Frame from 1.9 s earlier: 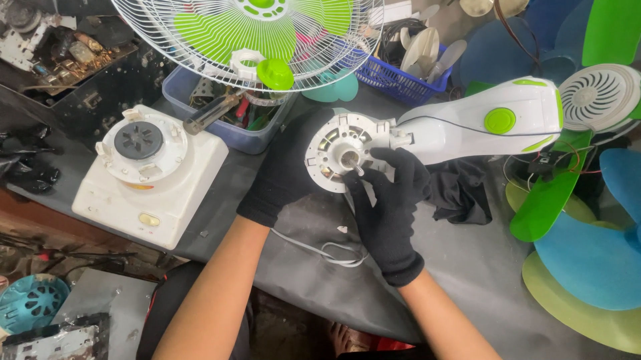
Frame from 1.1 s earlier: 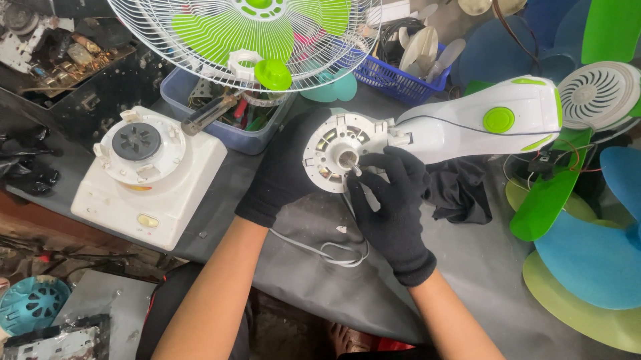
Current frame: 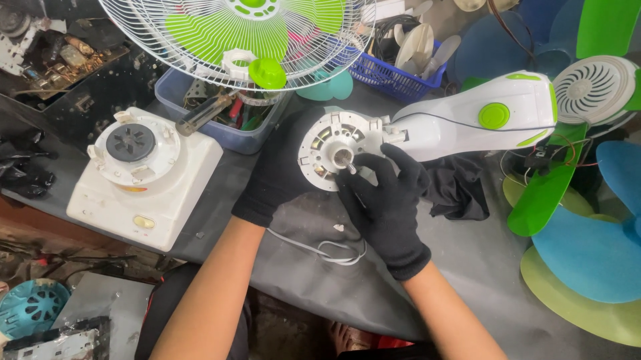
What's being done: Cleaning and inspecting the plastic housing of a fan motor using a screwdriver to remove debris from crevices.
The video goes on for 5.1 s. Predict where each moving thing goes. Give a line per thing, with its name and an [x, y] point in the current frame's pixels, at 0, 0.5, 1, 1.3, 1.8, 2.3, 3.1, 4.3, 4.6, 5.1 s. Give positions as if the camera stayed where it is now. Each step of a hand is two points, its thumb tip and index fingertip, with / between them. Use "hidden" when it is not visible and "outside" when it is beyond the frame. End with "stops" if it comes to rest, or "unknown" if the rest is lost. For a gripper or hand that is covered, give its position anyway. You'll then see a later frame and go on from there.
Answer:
left hand: [318, 141]/[316, 105] [319, 142]/[317, 107] [320, 144]/[320, 109] [320, 144]/[321, 110] [323, 146]/[324, 113] [325, 147]/[327, 114] [326, 151]/[329, 119] [326, 151]/[329, 121] [324, 152]/[329, 122] [335, 168]/[326, 120]
right hand: [344, 179]/[345, 179] [345, 173]/[350, 176] [342, 179]/[348, 181] [345, 177]/[354, 174] [348, 179]/[352, 179] [348, 182]/[353, 178] [375, 169]/[380, 176] [339, 137]/[337, 141] [334, 135]/[335, 142] [341, 144]/[338, 142]

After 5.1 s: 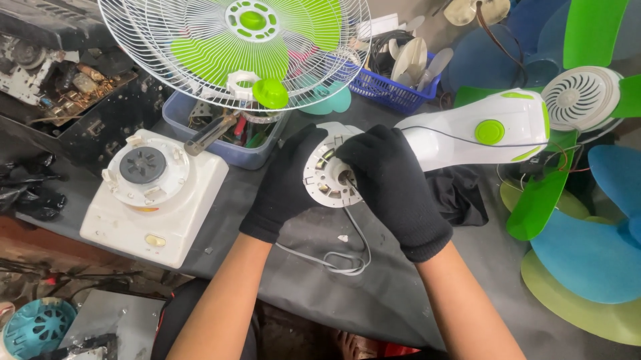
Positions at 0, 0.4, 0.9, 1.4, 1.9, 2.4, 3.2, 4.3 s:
white and green fan body with motor housing: [429, 143] [431, 143] [432, 143] [433, 141] [433, 139] [434, 136] [439, 137] [445, 146]
left hand: [338, 182]/[328, 136] [346, 196]/[332, 143] [342, 179]/[340, 139] unknown
right hand: [344, 161]/[341, 159] [349, 155]/[348, 147] [345, 151]/[358, 144] [363, 145]/[373, 142] [382, 158]/[374, 124] [383, 157]/[378, 126] [384, 154]/[386, 136] [397, 172]/[392, 144]

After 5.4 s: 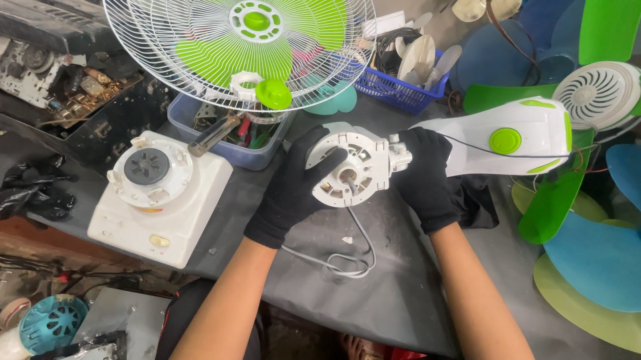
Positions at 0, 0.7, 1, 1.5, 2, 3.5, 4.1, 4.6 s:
white and green fan body with motor housing: [453, 145] [438, 140] [438, 149] [436, 148] [437, 149] [438, 147] [440, 146] [434, 142]
left hand: [354, 197]/[341, 149] [348, 190]/[339, 149] [348, 187]/[340, 148] [346, 182]/[341, 149] [346, 179]/[343, 148] [354, 177]/[345, 141] [354, 179]/[345, 138] [349, 179]/[339, 134]
right hand: [401, 166]/[396, 144] [416, 178]/[416, 172] [336, 210]/[345, 207] [345, 215]/[354, 222] [345, 198]/[344, 204] [332, 194]/[338, 207] [345, 206]/[349, 211] [361, 207]/[372, 215]

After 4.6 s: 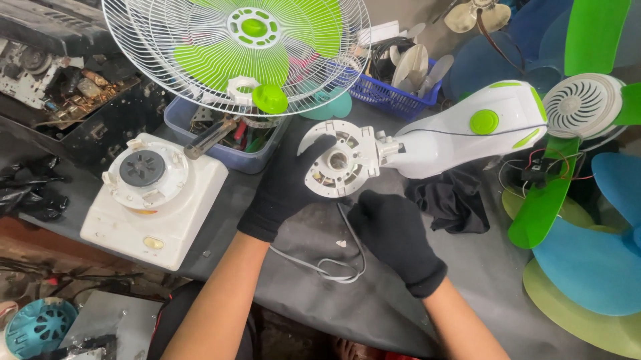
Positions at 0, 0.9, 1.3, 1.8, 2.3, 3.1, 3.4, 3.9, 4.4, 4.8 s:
white and green fan body with motor housing: [426, 146] [421, 147] [418, 142] [414, 132] [420, 132] [423, 140] [425, 135] stops
black and orange screwdriver: hidden [344, 209] [387, 186] [401, 163] [376, 147] [334, 150] [341, 151] [332, 151] [333, 149] [326, 148]
left hand: [343, 182]/[333, 137] [340, 186]/[327, 135] [343, 187]/[317, 130] [343, 187]/[316, 133] [341, 191]/[321, 133] [339, 191]/[317, 135] stops
right hand: [355, 209]/[366, 217] [334, 217]/[335, 210] [371, 186]/[367, 190] [390, 161]/[397, 146] [363, 137]/[381, 125] [337, 154]/[326, 148] [333, 158]/[348, 157] [347, 161]/[339, 156] [342, 154]/[348, 157] [334, 156]/[344, 159]

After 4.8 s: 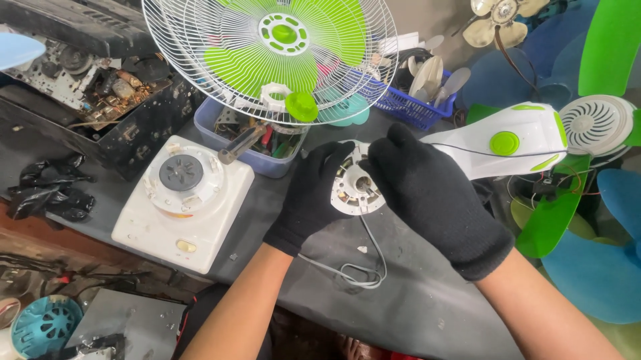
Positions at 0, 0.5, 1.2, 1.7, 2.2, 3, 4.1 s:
right hand: [376, 168]/[386, 172] [376, 172]/[381, 158] [376, 168]/[392, 169] [393, 178]/[383, 167] [376, 166]/[392, 173] [373, 167]/[393, 171] [379, 167]/[392, 179]

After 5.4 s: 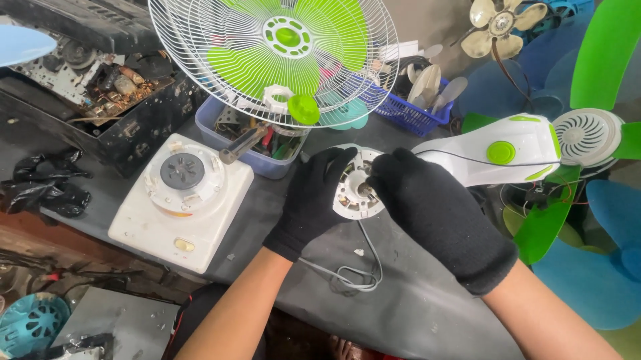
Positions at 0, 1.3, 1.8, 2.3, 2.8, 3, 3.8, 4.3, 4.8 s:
black and orange screwdriver: hidden [377, 168] [380, 169] [383, 170] [393, 174] [397, 176] [407, 223] stops
left hand: [363, 205]/[353, 152] [365, 203]/[352, 151] [364, 205]/[351, 151] [365, 205]/[351, 150] [367, 202]/[352, 150] [364, 202]/[351, 150] [372, 201]/[358, 149] [367, 207]/[356, 149] [371, 222]/[354, 142]
right hand: [379, 181]/[377, 181] [388, 176]/[386, 170] [373, 171]/[398, 189] [373, 166]/[393, 181] [376, 173]/[394, 183] [384, 177]/[395, 179] [417, 197]/[433, 184] [392, 164]/[402, 154] [381, 164]/[402, 153]

